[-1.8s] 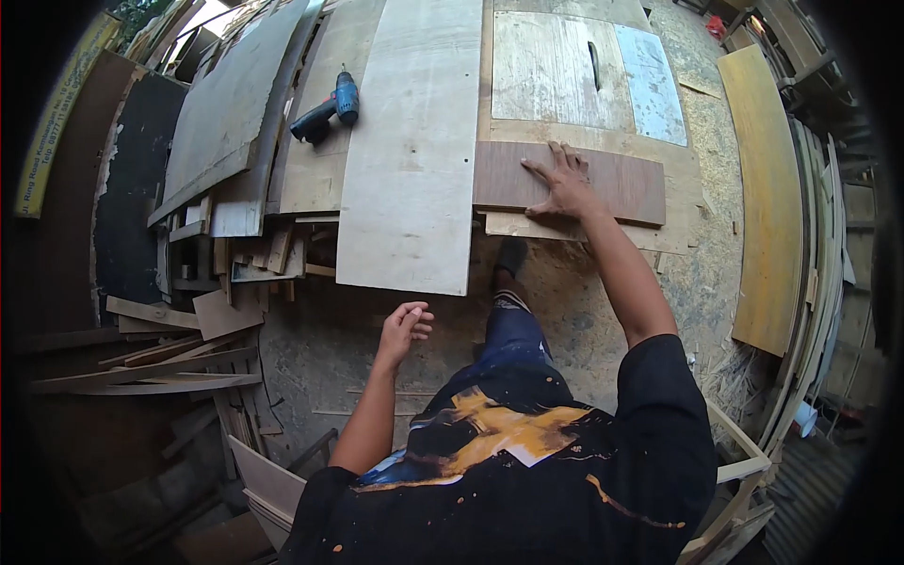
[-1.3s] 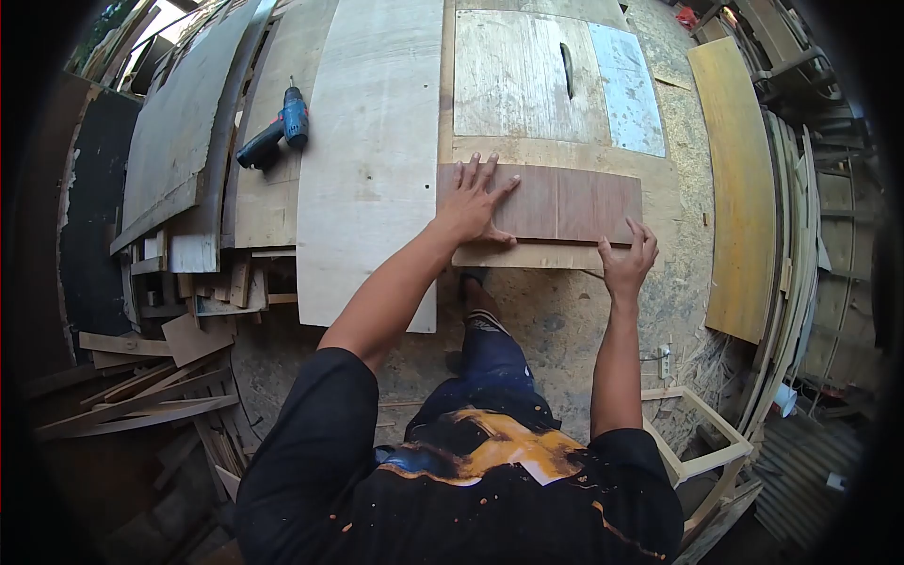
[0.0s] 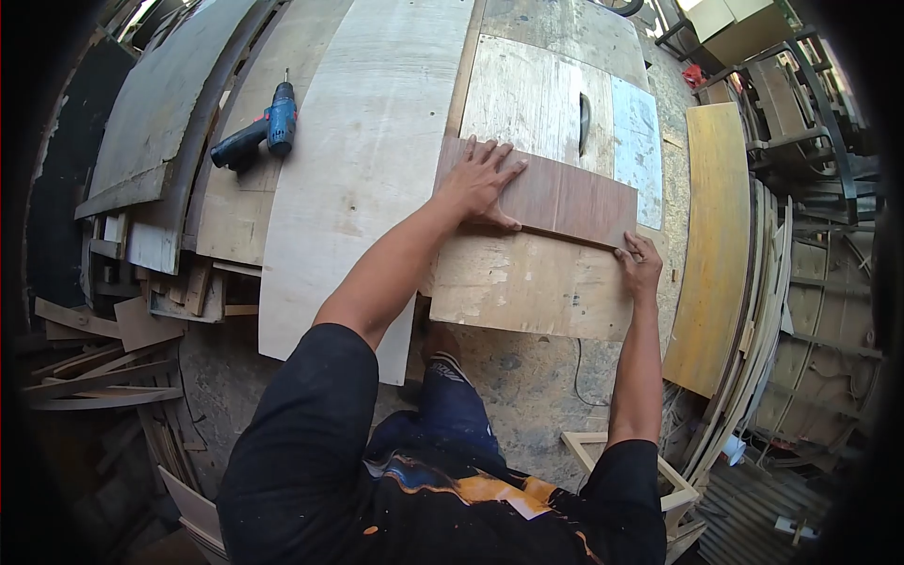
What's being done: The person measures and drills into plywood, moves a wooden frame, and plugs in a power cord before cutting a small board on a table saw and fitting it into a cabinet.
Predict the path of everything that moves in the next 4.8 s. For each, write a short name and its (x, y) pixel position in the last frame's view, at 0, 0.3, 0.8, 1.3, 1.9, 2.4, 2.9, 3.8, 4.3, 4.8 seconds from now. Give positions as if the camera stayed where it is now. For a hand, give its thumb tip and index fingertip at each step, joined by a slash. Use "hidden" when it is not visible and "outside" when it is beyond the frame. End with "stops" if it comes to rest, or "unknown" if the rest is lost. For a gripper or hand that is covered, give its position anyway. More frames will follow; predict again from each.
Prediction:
long plywood board, reddish-brown with a yellow back: (540, 194) (540, 184) (543, 175) (542, 164) (543, 157) (545, 154) (543, 145) (544, 138) (542, 132) (543, 128)
right hand: (621, 252)/(628, 232) (621, 243)/(628, 223) (622, 229)/(628, 210) (622, 223)/(629, 203) (622, 215)/(629, 196) (622, 210)/(630, 190) (622, 204)/(629, 184) (623, 194)/(630, 175) (623, 189)/(630, 170) (623, 185)/(630, 164)

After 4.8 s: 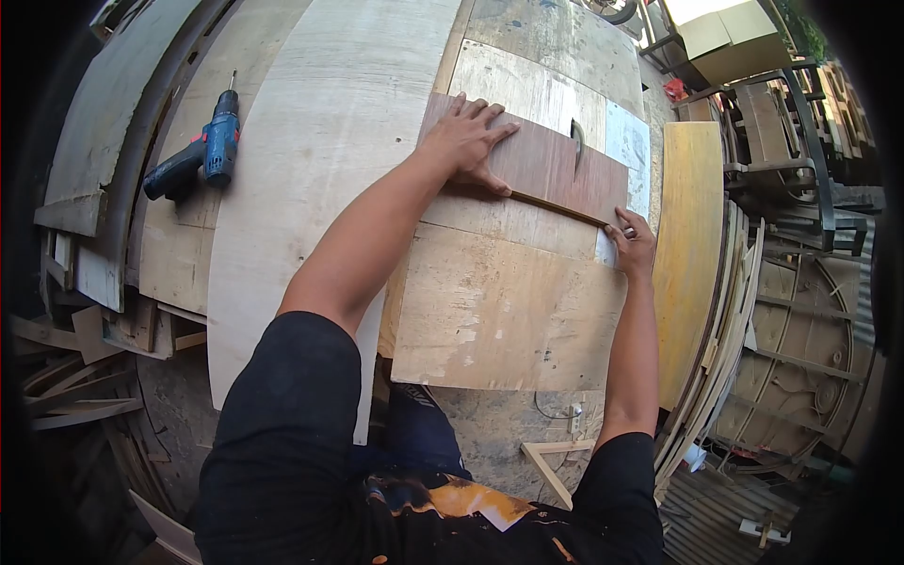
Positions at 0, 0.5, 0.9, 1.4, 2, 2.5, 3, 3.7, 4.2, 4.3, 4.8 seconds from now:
long plywood board, reddish-brown with a yellow back: (525, 157) (525, 153) (525, 150) (528, 147) (525, 143) (522, 139) (512, 130) hidden hidden hidden hidden
right hand: (608, 229)/(619, 207) (609, 225)/(618, 204) (610, 222)/(620, 201) (610, 218)/(620, 198) (610, 213)/(621, 192) (610, 210)/(622, 189) (611, 205)/(622, 186) (645, 312)/(652, 307) (623, 350)/(626, 351) stops

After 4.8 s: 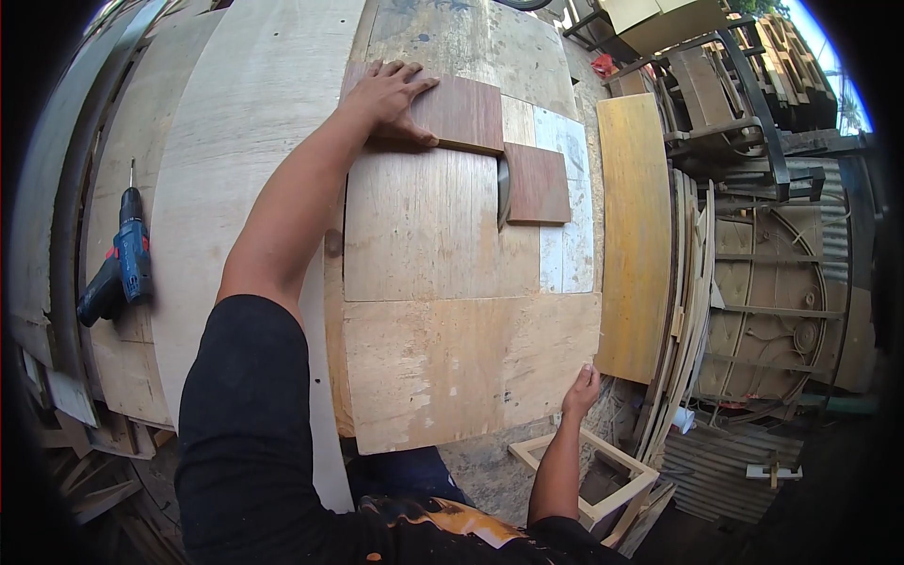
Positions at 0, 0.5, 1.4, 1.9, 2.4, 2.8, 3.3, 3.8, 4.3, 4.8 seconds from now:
long plywood board, reddish-brown with a yellow back: hidden (441, 69) (257, 488) outside (647, 491) (672, 408) (692, 317) (701, 224) (690, 122) (681, 102)
small square reddish-brown plywood offcut: (537, 184) (537, 184) (537, 184) (537, 184) (537, 184) (537, 184) (537, 184) (537, 184) (556, 157) (642, 43)
right hand: (588, 368)/(588, 366) (588, 367)/(586, 367) (553, 442)/(551, 437) outside/(491, 550) (650, 503)/(651, 491) (682, 418)/(680, 408) (701, 324)/(697, 323) (710, 225)/(706, 226) (701, 126)/(697, 125) (690, 112)/(689, 113)

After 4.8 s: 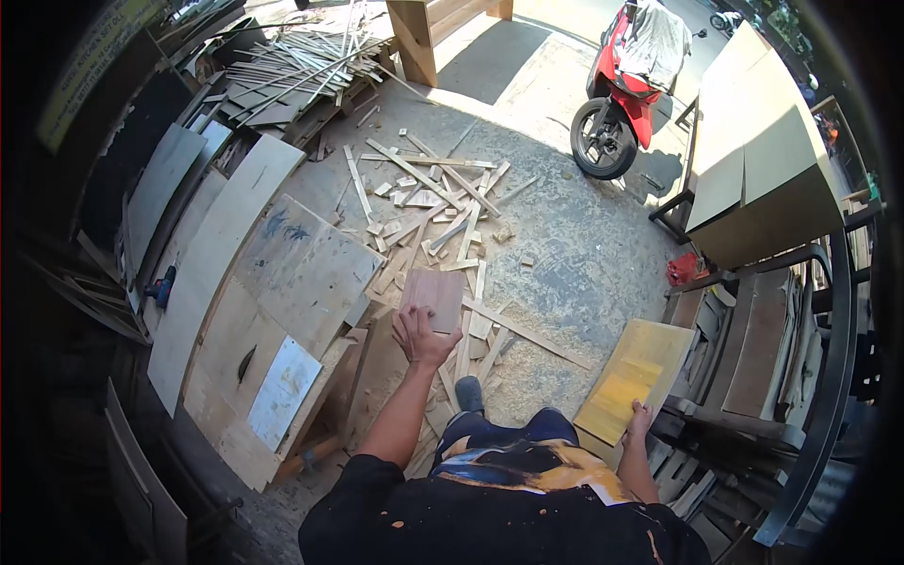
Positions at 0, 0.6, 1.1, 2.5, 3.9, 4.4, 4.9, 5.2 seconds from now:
long plywood board, reddish-brown with a yellow back: (634, 380) (657, 258) (765, 138) (835, 175) (838, 170) stops
small square reddish-brown plywood offcut: (432, 301) (502, 165) hidden hidden hidden hidden hidden hidden
left hand: (450, 329)/(422, 310) (609, 214)/(602, 203) (721, 117)/(718, 105) (819, 157)/(820, 157) (826, 167)/(824, 161) stops
right hand: (636, 401)/(638, 401) (676, 257)/(669, 251) (774, 146)/(771, 135) (854, 189)/(851, 173) stops

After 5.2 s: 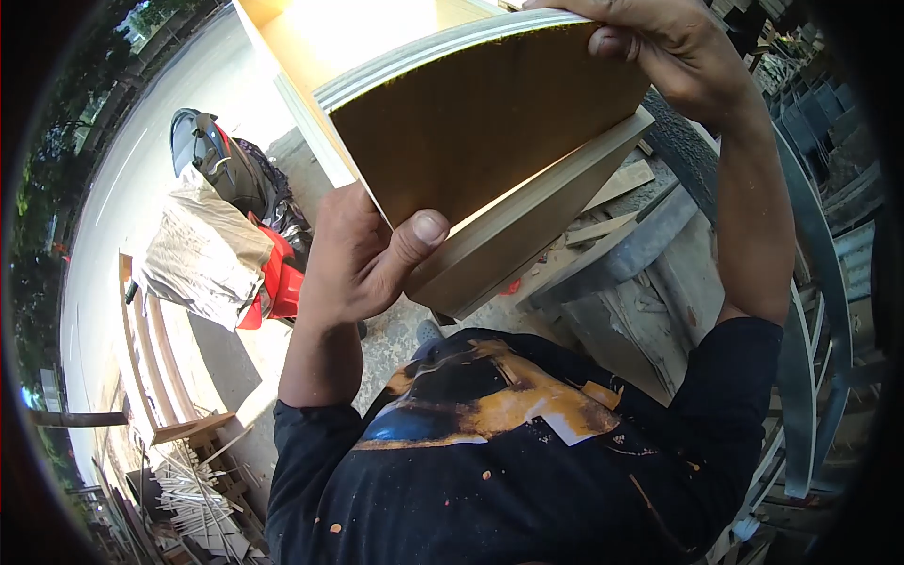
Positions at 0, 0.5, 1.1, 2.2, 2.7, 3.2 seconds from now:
long plywood board, reddish-brown with a yellow back: (480, 120) (481, 134) (488, 133) hidden (438, 96) (609, 207)
left hand: (435, 216)/(432, 201) (397, 233)/(420, 195) (180, 185)/(319, 35) unknown
right hand: (604, 33)/(543, 3) (615, 30)/(542, 6) (621, 26)/(540, 2) unknown

